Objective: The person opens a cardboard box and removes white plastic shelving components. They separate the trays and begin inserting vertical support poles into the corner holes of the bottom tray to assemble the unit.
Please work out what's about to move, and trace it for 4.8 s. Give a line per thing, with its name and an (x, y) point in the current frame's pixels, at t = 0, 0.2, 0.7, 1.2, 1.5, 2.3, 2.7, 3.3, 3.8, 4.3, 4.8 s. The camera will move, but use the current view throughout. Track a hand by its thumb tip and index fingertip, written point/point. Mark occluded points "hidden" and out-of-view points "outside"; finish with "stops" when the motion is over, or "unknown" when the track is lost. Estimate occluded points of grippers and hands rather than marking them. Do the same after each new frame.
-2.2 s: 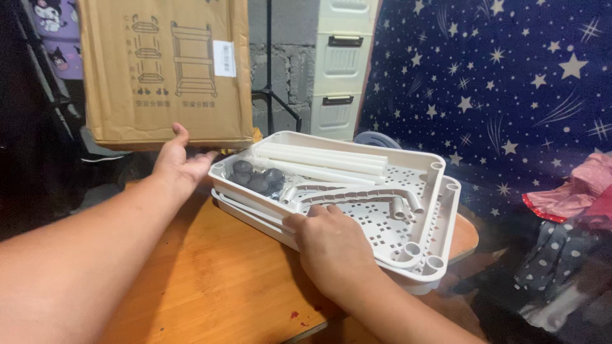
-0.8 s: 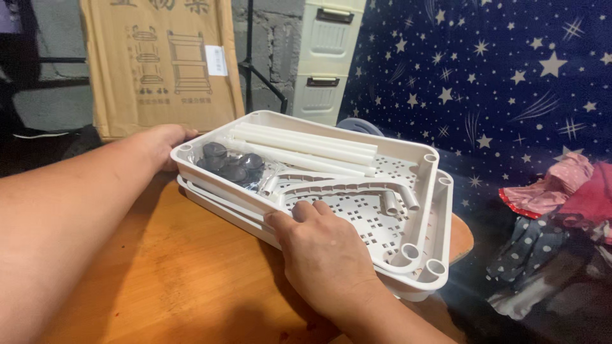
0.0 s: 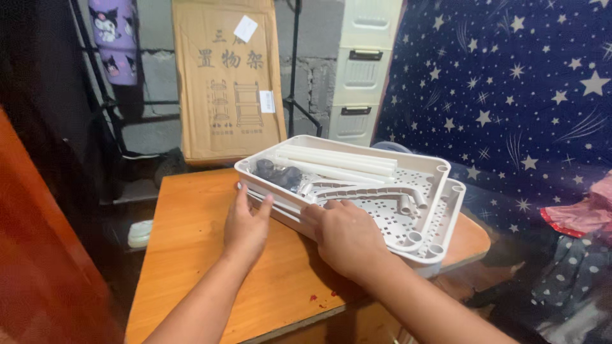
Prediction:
white perforated plastic tray: (344, 188) (349, 194) (348, 199) (353, 200) (351, 199) (349, 216) (340, 220) (345, 230) stops
white perforated plastic tray: (354, 208) (358, 213) (355, 221) (357, 223) (355, 222) (349, 258) (337, 274) (348, 288) stops
white perforated plastic tray: (344, 229) (346, 235) (336, 246) (338, 248) (337, 247) (344, 273) (333, 284) (347, 298) stops
white curved plastic handle: (361, 196) (372, 204) (372, 211) (373, 211) (369, 207) (377, 222) (375, 229) (379, 240) (399, 231) stops
white curved plastic handle: (373, 189) (382, 197) (384, 203) (385, 203) (381, 199) (383, 213) (378, 216) (372, 229) (407, 220) stops
clear bag of black caster wheels: (279, 175) (283, 181) (280, 185) (278, 187) (277, 186) (265, 213) (256, 231) (262, 248) (286, 237) stops
bundle of white plastic poles: (337, 163) (346, 174) (347, 180) (342, 181) (340, 177) (319, 194) (301, 206) (296, 218) (324, 214) stops
left hand: (271, 194)/(245, 180) (288, 210)/(259, 185) (304, 251)/(276, 202) (295, 240)/(275, 206) (288, 237)/(277, 209) (233, 204)/(226, 210) (217, 227)/(205, 231) (223, 246)/(193, 229) (274, 215)/(278, 212) (282, 209)/(282, 210) (289, 209)/(277, 195)
right hand: (320, 230)/(311, 219) (324, 232)/(318, 214) (340, 228)/(346, 231) (355, 230)/(363, 231) (363, 231)/(368, 229) (393, 251)/(394, 237) (393, 254)/(402, 243) (370, 240)/(381, 243) (297, 213)/(303, 219) (293, 208)/(298, 210) (306, 191)/(305, 194)

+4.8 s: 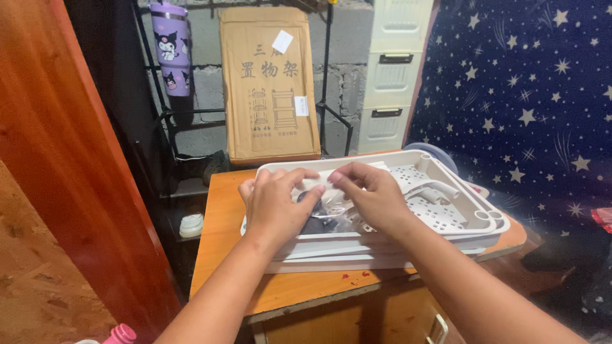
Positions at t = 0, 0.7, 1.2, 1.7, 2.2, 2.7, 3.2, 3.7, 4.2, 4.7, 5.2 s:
white perforated plastic tray: (371, 201) (371, 201) (371, 201) (367, 201) (367, 201) (369, 200) (368, 199) (333, 193) (331, 186) stops
white perforated plastic tray: (368, 250) (368, 250) (368, 250) (369, 250) (373, 250) (380, 247) (386, 243) (363, 230) stops
white perforated plastic tray: (366, 264) (366, 264) (366, 264) (368, 262) (372, 262) (374, 260) (375, 255) (353, 245) stops
white curved plastic handle: (413, 192) (413, 192) (393, 200) (406, 140) (423, 153) (453, 143) (452, 157) (429, 148) (428, 145) (420, 142) (413, 145)
clear bag of black caster wheels: (323, 212) (314, 206) (314, 207) (319, 209) (264, 197) stops
left hand: (321, 191)/(311, 180) (320, 204)/(301, 167) (316, 199)/(289, 173) (311, 194)/(293, 170) (369, 209)/(356, 185) (384, 254)/(370, 232) (383, 246)/(361, 233) (356, 231)/(339, 222) (356, 226)/(345, 216) stops
right hand: (336, 177)/(334, 181) (342, 177)/(336, 177) (392, 206)/(386, 196) (415, 149)/(421, 145) (409, 164)/(422, 156) (444, 145)/(442, 164) (455, 167)/(449, 182) (429, 154)/(425, 164) (425, 146)/(426, 141) (416, 146)/(420, 140) (408, 147)/(411, 144)

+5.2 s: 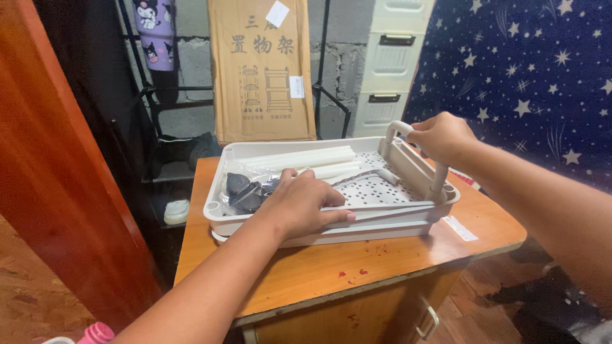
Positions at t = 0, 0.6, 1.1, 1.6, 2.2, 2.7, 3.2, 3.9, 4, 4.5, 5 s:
white perforated plastic tray: (326, 182) (326, 182) (326, 182) (326, 182) (326, 182) (326, 182) (326, 182) (326, 182) (326, 182) (326, 182) (357, 194)
white curved plastic handle: (419, 137) (413, 138) (415, 135) (438, 146) stops
white curved plastic handle: (359, 175) (359, 175) (359, 175) (376, 182) (339, 123) (218, 135) (228, 143) (231, 144) (233, 144) (240, 149) (238, 152)
left hand: (353, 221)/(342, 211) (351, 222)/(330, 219) (352, 218)/(333, 216) (354, 196)/(337, 196) (338, 144)/(324, 140) (211, 132)/(203, 144) (222, 143)/(209, 151) (228, 150)/(213, 154) (231, 151)/(216, 153) (243, 153)/(236, 165) (243, 161)/(234, 173)
right hand: (409, 138)/(411, 133) (408, 139)/(414, 132) (409, 137)/(408, 133) (433, 146)/(438, 139) stops

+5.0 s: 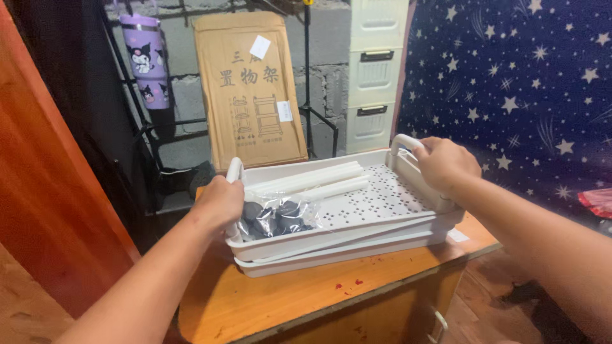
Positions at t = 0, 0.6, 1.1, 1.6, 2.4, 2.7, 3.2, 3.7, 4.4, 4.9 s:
white perforated plastic tray: (337, 201) (337, 197) (340, 199) (340, 197) (340, 202) (358, 202) (362, 184) (357, 188) (279, 128) (286, 171)
white perforated plastic tray: (351, 243) (351, 243) (351, 243) (351, 243) (353, 240) (374, 240) (388, 230) (384, 236) (372, 208) (387, 206)
white perforated plastic tray: (349, 255) (349, 255) (349, 255) (349, 255) (349, 255) (349, 255) (349, 255) (349, 255) (349, 255) (385, 259)
white curved plastic handle: (421, 149) (421, 153) (421, 154) (421, 151) (429, 157) (450, 156) (460, 135) (454, 143) (366, 52) (363, 107)
white curved plastic handle: (233, 174) (232, 183) (231, 188) (231, 186) (236, 187) (252, 188) (251, 173) (247, 170) (161, 122) (177, 175)
clear bag of black caster wheels: (274, 217) (274, 217) (274, 217) (274, 217) (274, 217) (297, 220) (299, 200) (297, 202) (220, 143) (232, 192)
bundle of white plastic poles: (311, 183) (311, 183) (311, 183) (311, 183) (311, 183) (326, 186) (329, 171) (324, 173) (249, 108) (257, 157)
left hand: (238, 181)/(231, 194) (238, 152)/(245, 190) (241, 153)/(243, 183) (239, 156)/(243, 182) (247, 198)/(250, 210) (261, 205)/(262, 209) (262, 187)/(265, 189) (271, 188)/(277, 187) (182, 137)/(191, 135) (192, 186)/(200, 187)
right hand: (417, 152)/(423, 145) (417, 146)/(422, 162) (403, 141)/(417, 162) (402, 142)/(417, 162) (435, 184)/(434, 194) (461, 186)/(464, 196) (472, 161)/(469, 166) (462, 168)/(456, 173) (459, 206)/(457, 185) (475, 200)/(474, 181)

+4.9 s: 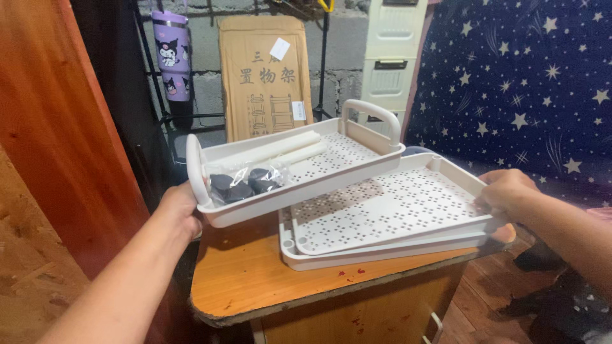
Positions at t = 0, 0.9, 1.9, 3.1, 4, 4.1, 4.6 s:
white perforated plastic tray: (296, 167) (265, 173) (270, 178) (284, 187) (288, 184) (288, 185) (293, 171)
white perforated plastic tray: (392, 204) (417, 202) (466, 174) (413, 176) (434, 176) (431, 178) (385, 189)
white perforated plastic tray: (387, 253) (413, 250) (423, 241) stops
white curved plastic handle: (373, 110) (325, 116) (332, 115) hidden hidden hidden hidden
white curved plastic handle: (195, 164) (172, 175) (190, 190) (215, 180) stops
clear bag of black caster wheels: (245, 183) (226, 193) (238, 201) (252, 193) (250, 191) (250, 193) (240, 193)
bundle of white plastic poles: (270, 153) (236, 158) (246, 166) (284, 177) (289, 173) stops
left hand: (208, 176)/(215, 178) (180, 186)/(192, 192) (198, 198)/(210, 203) (190, 182)/(222, 192) (275, 188)/(276, 210) (280, 184)/(286, 208) (272, 165)/(310, 164)
right hand: (477, 205)/(477, 187) (506, 196)/(510, 186) (540, 193)/(531, 205) (506, 191)/(507, 204) (527, 205)/(529, 234) (527, 208)/(527, 237) (497, 211)/(493, 242)

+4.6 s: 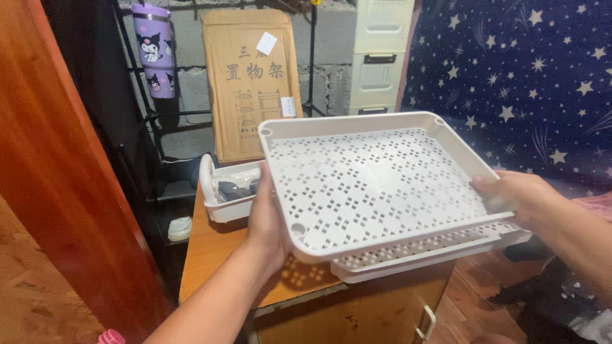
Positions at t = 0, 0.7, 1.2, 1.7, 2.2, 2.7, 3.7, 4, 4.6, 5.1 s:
white perforated plastic tray: (378, 183) (364, 221) (368, 230) (367, 217) (364, 216) (352, 233) (329, 244) (326, 232) (312, 230) (313, 232)
white perforated plastic tray: (421, 252) (486, 192) (481, 190) (511, 187) (493, 160) (444, 170) (431, 173) (429, 177) (433, 184) (445, 184)
left hand: (262, 161)/(302, 160) (242, 198)/(265, 196) (252, 212)/(272, 211) (249, 207)/(270, 207) (249, 214)/(269, 213) (254, 227)/(274, 228) (224, 250)/(221, 205) (226, 240)/(224, 197) (218, 228)/(208, 196) (209, 228)/(195, 200)
right hand: (490, 203)/(485, 234) (490, 205)/(506, 190) (498, 215)/(511, 208) (555, 204)/(562, 193) (545, 211)/(556, 203) (521, 211)/(535, 205) (482, 203)/(502, 205) (480, 206)/(501, 212) (438, 219)/(449, 241) (369, 167)/(387, 151)

